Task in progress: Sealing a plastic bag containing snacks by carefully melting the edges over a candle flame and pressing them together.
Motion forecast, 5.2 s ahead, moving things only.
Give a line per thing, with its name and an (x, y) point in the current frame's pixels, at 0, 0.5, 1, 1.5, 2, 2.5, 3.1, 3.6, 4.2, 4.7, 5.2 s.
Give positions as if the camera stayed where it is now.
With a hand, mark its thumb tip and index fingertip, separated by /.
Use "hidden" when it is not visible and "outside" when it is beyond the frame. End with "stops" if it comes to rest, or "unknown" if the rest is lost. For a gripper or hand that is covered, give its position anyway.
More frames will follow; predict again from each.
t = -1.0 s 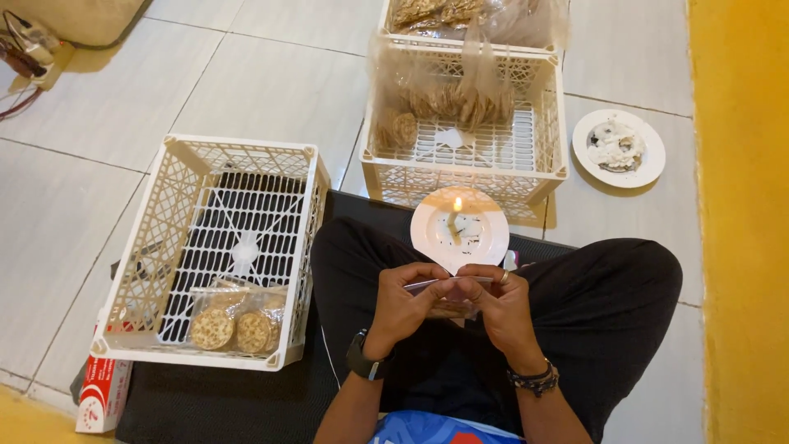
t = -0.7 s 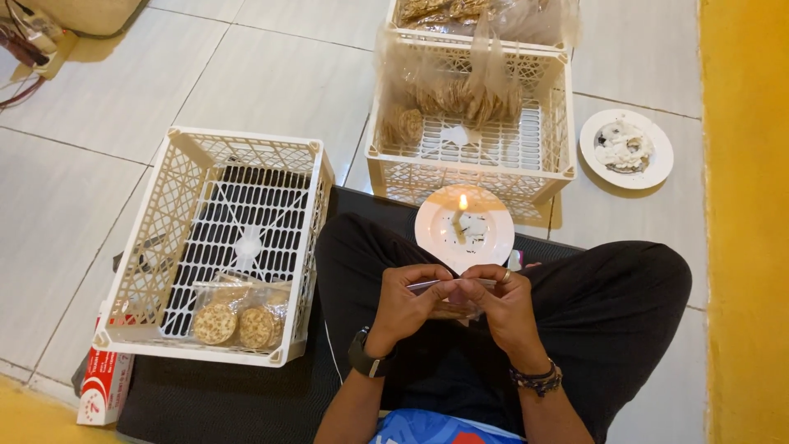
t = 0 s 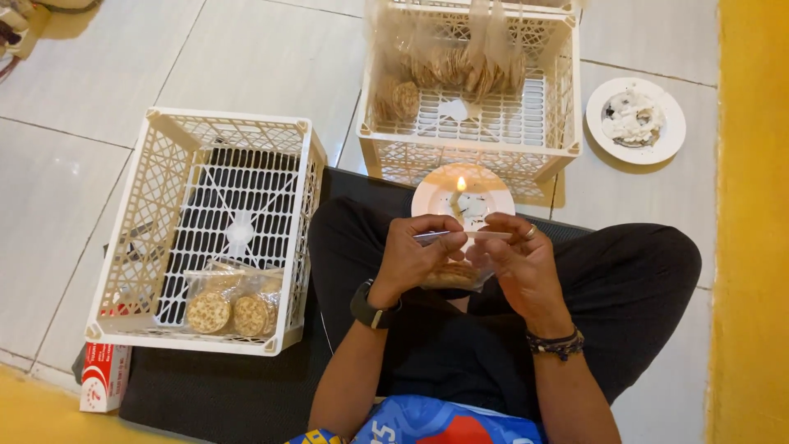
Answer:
clear plastic bag of round crackers: (456, 264) (459, 263) (460, 269) (455, 267) (436, 282) (445, 284) (448, 281) (452, 266) (454, 272) (451, 274) (447, 276)
left hand: (464, 239)/(457, 230) (449, 240)/(454, 226) (443, 248)/(444, 217) (450, 259)/(449, 251) (426, 258)/(427, 259) (431, 261)/(433, 261) (435, 255)/(438, 250) (442, 245)/(443, 233) (450, 257)/(450, 249) (444, 258)/(447, 255) (445, 268)/(438, 259)
right hand: (492, 240)/(490, 223) (491, 239)/(492, 230) (486, 244)/(487, 236) (479, 252)/(482, 242) (472, 250)/(472, 250) (474, 249)/(474, 244) (468, 255)/(471, 244) (469, 250)/(475, 235) (455, 263)/(462, 255) (454, 265)/(459, 258) (454, 266)/(456, 263)

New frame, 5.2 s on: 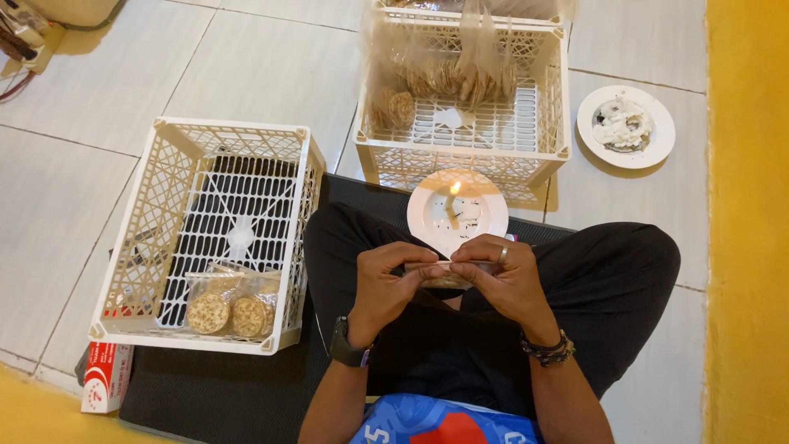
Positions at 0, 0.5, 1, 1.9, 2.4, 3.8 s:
clear plastic bag of round crackers: (445, 276) (440, 281) (446, 284) (436, 284) (441, 277) (384, 287)
left hand: (443, 268)/(436, 259) (438, 271)/(425, 259) (450, 278)/(445, 259) (431, 271)/(427, 273) (429, 263)/(425, 266) (386, 271)/(382, 272)
right hand: (452, 267)/(454, 264) (454, 264)/(456, 263) (448, 271)/(450, 271) (450, 274)/(455, 277) (471, 267)/(476, 266) (390, 276)/(394, 272)

